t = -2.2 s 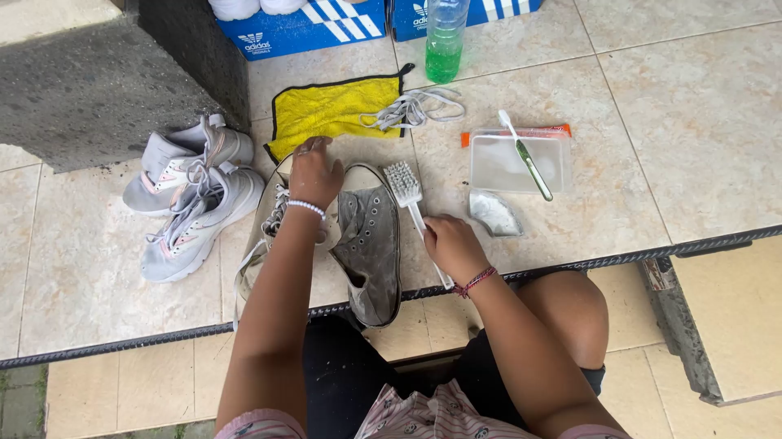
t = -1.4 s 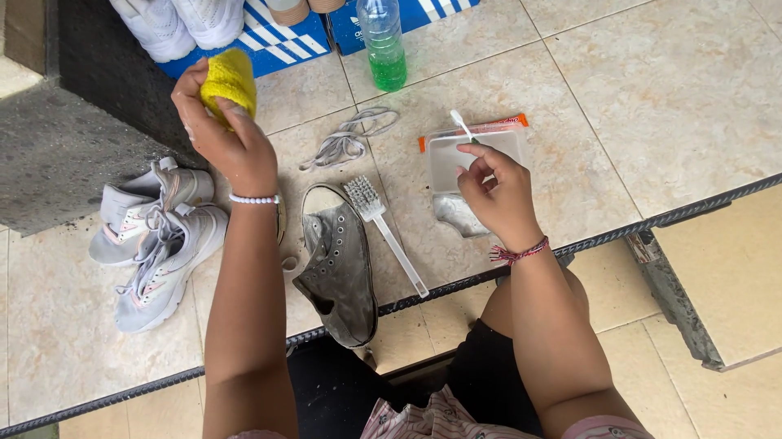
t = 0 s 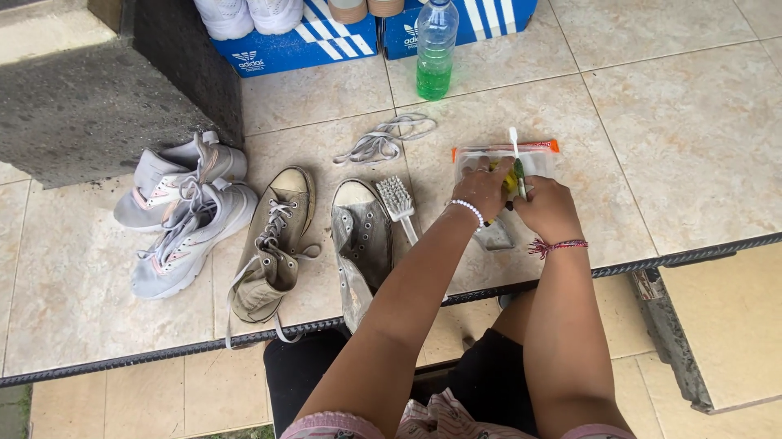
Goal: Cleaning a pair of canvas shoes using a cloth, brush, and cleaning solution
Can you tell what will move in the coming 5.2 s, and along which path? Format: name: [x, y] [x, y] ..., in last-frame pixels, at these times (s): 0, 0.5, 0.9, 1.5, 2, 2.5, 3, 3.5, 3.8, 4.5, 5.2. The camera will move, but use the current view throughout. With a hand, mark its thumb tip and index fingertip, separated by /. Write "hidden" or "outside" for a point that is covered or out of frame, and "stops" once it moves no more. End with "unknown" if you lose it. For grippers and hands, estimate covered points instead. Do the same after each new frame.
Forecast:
yellow and black cloth: [508, 183] [483, 191] [485, 181] [453, 166] [471, 159] [456, 160] [459, 165] [465, 170] [483, 158] [480, 158] [476, 136]
clear plastic tub: [501, 168] [479, 179] [479, 181] [486, 195] stops
green and white toothbrush: [518, 168] [490, 178] [504, 174] [501, 185] stops
left hand: [502, 192]/[508, 161] [474, 182]/[466, 187] [499, 194]/[469, 167] [454, 159]/[459, 156] [465, 155]/[474, 153] [456, 151]/[469, 148] [457, 147]/[473, 145] [456, 137]/[476, 137] [458, 109]/[482, 116] [509, 145]/[496, 172] [495, 124]/[486, 151]
right hand: [516, 201]/[520, 187] [492, 209]/[496, 193] [508, 204]/[511, 186] [483, 157]/[464, 145] [482, 154]/[472, 160] [470, 148]/[465, 161] [475, 154]/[465, 170] [476, 146]/[461, 161] [517, 125]/[463, 135] [445, 182]/[455, 170] [433, 182]/[438, 156]

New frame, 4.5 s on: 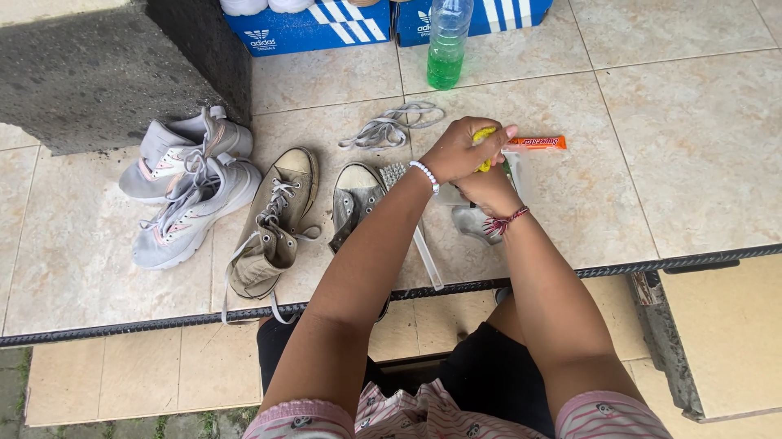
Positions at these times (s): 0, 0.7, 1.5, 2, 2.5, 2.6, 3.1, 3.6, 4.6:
yellow and black cloth: [485, 146] [482, 125] [449, 139] [380, 174] [395, 173] [391, 178] [359, 179] [372, 205] [435, 180]
unlaced grey canvas high-top shoe: [356, 210] [356, 210] [356, 210] [356, 210] [356, 210] [356, 210] [331, 255] [339, 255] [352, 236]
left hand: [514, 131]/[500, 158] [502, 111]/[491, 140] [441, 86]/[455, 113] [380, 185]/[373, 142] [348, 207]/[340, 195] [337, 219]/[320, 218] [374, 290]/[347, 258] [371, 286]/[337, 238] [358, 269]/[343, 264]
right hand: [449, 171]/[460, 160] [437, 170]/[443, 144] [432, 167]/[448, 137] [409, 169]/[415, 165] [462, 131]/[436, 120] [442, 148]/[423, 144] [366, 171]/[362, 154] [360, 225]/[353, 218] [448, 163]/[447, 147]

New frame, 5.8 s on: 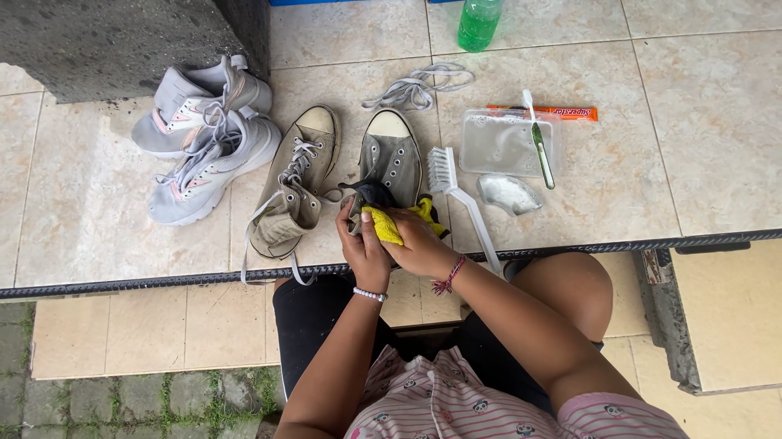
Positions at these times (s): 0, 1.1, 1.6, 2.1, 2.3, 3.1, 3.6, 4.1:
yellow and black cloth: [391, 219] [402, 154] [491, 99] [563, 134] [525, 138] [511, 142] [517, 132] [514, 136]
white scrub brush: [459, 195] [459, 195] [459, 195] [454, 177] [447, 146] [440, 133] stops
unlaced grey canvas high-top shoe: [390, 177] [381, 197] [385, 184] stops
small plastic bag of white powder: [510, 194] [510, 194] [510, 194] [510, 194] [510, 194] [497, 192] [470, 189] [367, 95]
left hand: [359, 216]/[350, 201] [355, 220]/[364, 223] [428, 265]/[440, 265] [474, 250]/[479, 224] [465, 224]/[467, 205] [481, 218]/[492, 206] [442, 212]/[446, 210] [351, 121]/[352, 120]
right hand: [378, 237]/[375, 229] [401, 177]/[397, 144] [523, 65]/[537, 56] [590, 91]/[607, 89] [521, 113]/[528, 94] [518, 125]/[504, 97] [530, 117]/[520, 89] [502, 102]/[508, 120]

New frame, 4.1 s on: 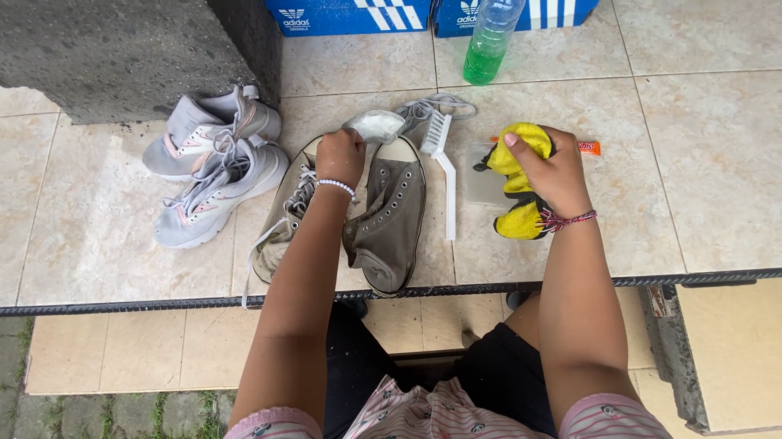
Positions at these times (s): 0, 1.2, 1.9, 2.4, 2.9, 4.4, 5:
yellow and black cloth: [519, 171] [500, 173] [536, 163] [519, 165] [509, 164] [405, 197] [405, 229]
left hand: [359, 148]/[359, 146] [508, 135]/[516, 137] [537, 145]/[530, 142] [511, 147]/[515, 146] [503, 153]/[515, 153] [379, 270]/[372, 229] [387, 249]/[356, 225]
right hand: [508, 138]/[514, 155] [517, 159]/[504, 158] [532, 146]/[530, 167] [519, 144]/[517, 170] [513, 144]/[514, 169] [398, 192]/[404, 183] [401, 241]/[392, 214]

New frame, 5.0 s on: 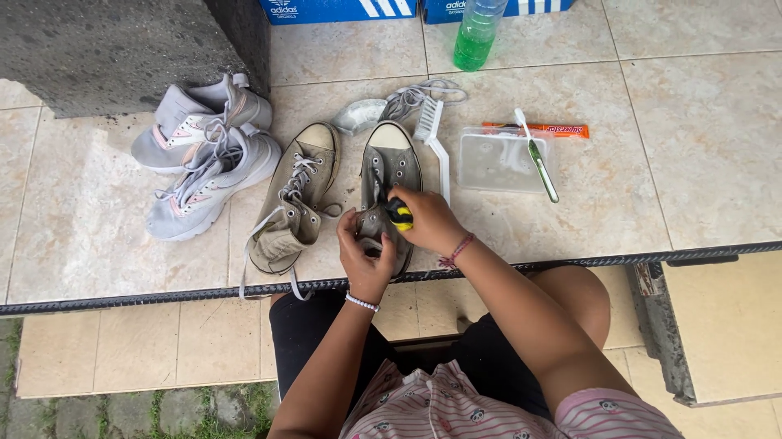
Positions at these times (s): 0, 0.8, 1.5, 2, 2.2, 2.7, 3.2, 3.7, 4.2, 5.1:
yellow and black cloth: [401, 215] [373, 154] [391, 139] [377, 214] [384, 222] [370, 182] [387, 230] [370, 158] [383, 247] [362, 206]
unlaced grey canvas high-top shoe: [389, 193] [392, 201] [395, 200] [395, 176] [395, 179] [391, 213] [394, 178] [392, 208] [396, 185] [392, 215]
left hand: [384, 234]/[353, 211] [427, 254]/[421, 228] [420, 247]/[426, 232] [418, 254]/[416, 248] [416, 253]/[414, 248] [422, 250]/[425, 237] [423, 246]/[423, 234] [423, 249]/[424, 234] [424, 248]/[419, 249] [417, 252]/[427, 241]
right hand: [398, 227]/[388, 200] [381, 160]/[360, 140] [386, 142]/[382, 134] [408, 217]/[384, 200] [417, 232]/[402, 218] [386, 182]/[365, 163] [404, 220]/[385, 218] [381, 165]/[366, 139] [405, 244]/[393, 236] [371, 204]/[361, 194]

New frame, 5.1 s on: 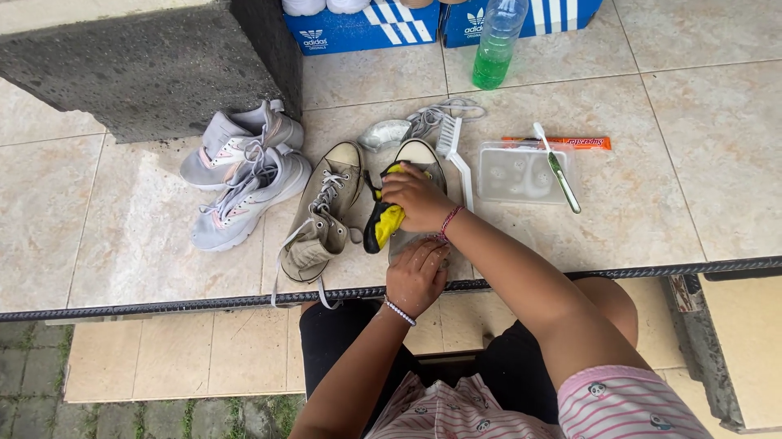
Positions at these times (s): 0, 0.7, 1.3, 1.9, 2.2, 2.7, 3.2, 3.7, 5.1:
yellow and black cloth: [386, 217] [426, 198] [498, 161] [578, 125] [557, 127] [493, 160] [538, 143] [533, 132] [541, 130]
unlaced grey canvas high-top shoe: [415, 226] [419, 228] [420, 208] [421, 208] [423, 208] [428, 201] stops
left hand: [439, 261]/[448, 250] [452, 260]/[449, 245] [408, 234]/[411, 238] [401, 248]/[410, 242] [414, 241]/[399, 243] [470, 267]/[464, 240] [520, 132]/[542, 145] [535, 125]/[547, 142] [527, 154]/[524, 172]
right hand: [395, 216]/[386, 206] [435, 190]/[421, 186] [491, 156]/[491, 143] [541, 153]/[544, 133] [545, 157]/[549, 146] [513, 168]/[501, 146] [553, 148]/[546, 132] [538, 144]/[547, 143] [552, 133]/[548, 130]

